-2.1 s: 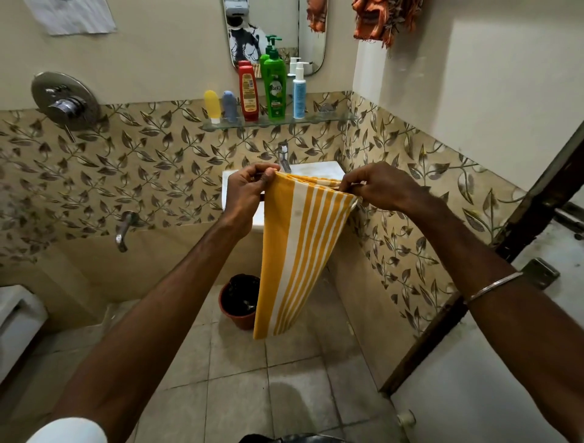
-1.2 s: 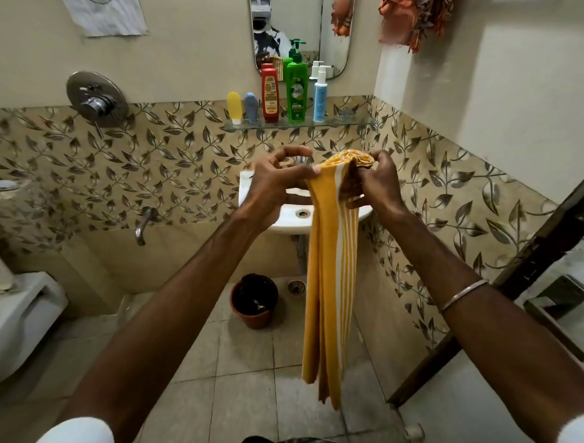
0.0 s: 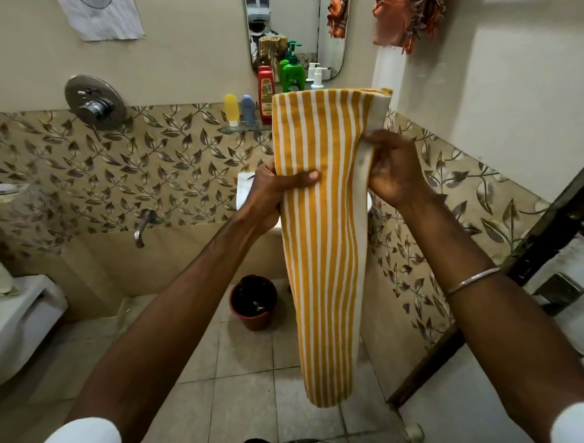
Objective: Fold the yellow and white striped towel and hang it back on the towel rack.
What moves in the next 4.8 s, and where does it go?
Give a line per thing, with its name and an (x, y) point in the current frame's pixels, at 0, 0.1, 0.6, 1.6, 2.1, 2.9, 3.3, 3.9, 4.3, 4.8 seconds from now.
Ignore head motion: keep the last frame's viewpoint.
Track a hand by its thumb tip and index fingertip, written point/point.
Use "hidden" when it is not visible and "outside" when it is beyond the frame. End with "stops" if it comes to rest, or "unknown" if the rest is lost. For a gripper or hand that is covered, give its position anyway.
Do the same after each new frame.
yellow and white striped towel: (325, 237) (321, 237) (321, 236) (337, 250) (325, 232) (312, 239) (311, 242) (343, 231) (329, 215) (360, 196)
left hand: (318, 180)/(305, 159) (316, 169)/(301, 150) (282, 166)/(301, 176) (308, 196)/(314, 201) (303, 163)/(309, 168) (296, 210)/(294, 168) (299, 198)/(287, 183) (312, 197)/(311, 186) (315, 172)/(310, 165) (336, 178)/(326, 152)
right hand: (360, 141)/(347, 127) (357, 148)/(335, 155) (350, 165)/(342, 159) (357, 182)/(361, 158) (360, 175)/(352, 164) (346, 209)/(341, 169) (348, 193)/(341, 181) (374, 152)/(369, 140) (373, 172)/(365, 166) (382, 163)/(391, 146)

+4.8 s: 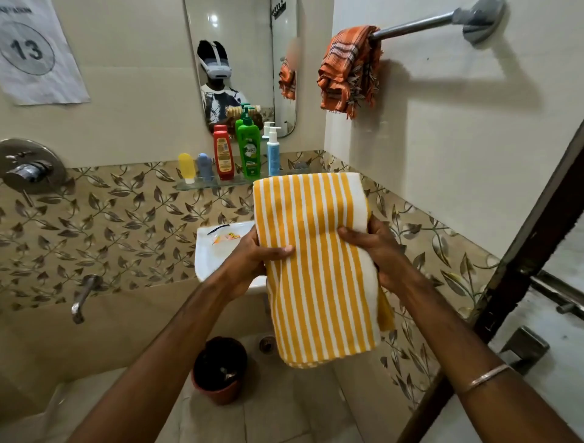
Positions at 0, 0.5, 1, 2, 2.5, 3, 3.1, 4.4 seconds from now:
yellow and white striped towel: (319, 267) (332, 216) (353, 101) (406, 57) (405, 76) (405, 72) (407, 72) (403, 68)
left hand: (292, 251)/(281, 220) (307, 188)/(293, 150) (320, 90)/(311, 46) (384, 17)/outside (381, 16)/(403, 10) (381, 46)/(367, 34) (383, 53)/(370, 49) (371, 79)/(386, 84)
right hand: (338, 231)/(346, 212) (360, 170)/(371, 156) (369, 49)/(395, 23) outside (430, 8)/(439, 15) (380, 22)/(412, 33) (385, 26)/(410, 23) (378, 79)/(420, 61)

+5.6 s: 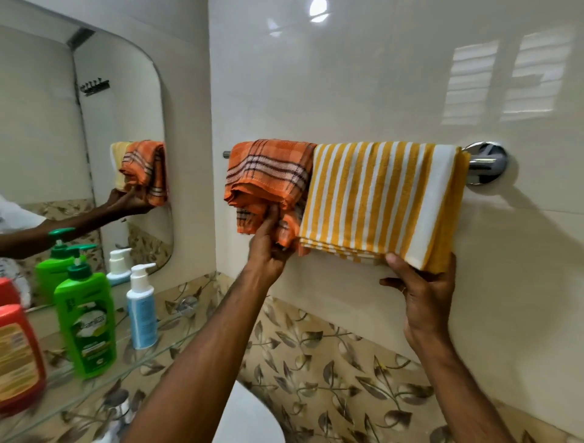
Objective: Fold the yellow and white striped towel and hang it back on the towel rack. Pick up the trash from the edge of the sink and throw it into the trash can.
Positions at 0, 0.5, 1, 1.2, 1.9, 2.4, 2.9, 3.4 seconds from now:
yellow and white striped towel: (381, 203) (301, 236) hidden hidden hidden hidden hidden hidden
left hand: (280, 207)/(285, 211) (160, 361)/(172, 371) outside outside outside outside outside outside
right hand: (390, 258)/(423, 237) (214, 414)/(208, 410) outside outside outside outside outside outside

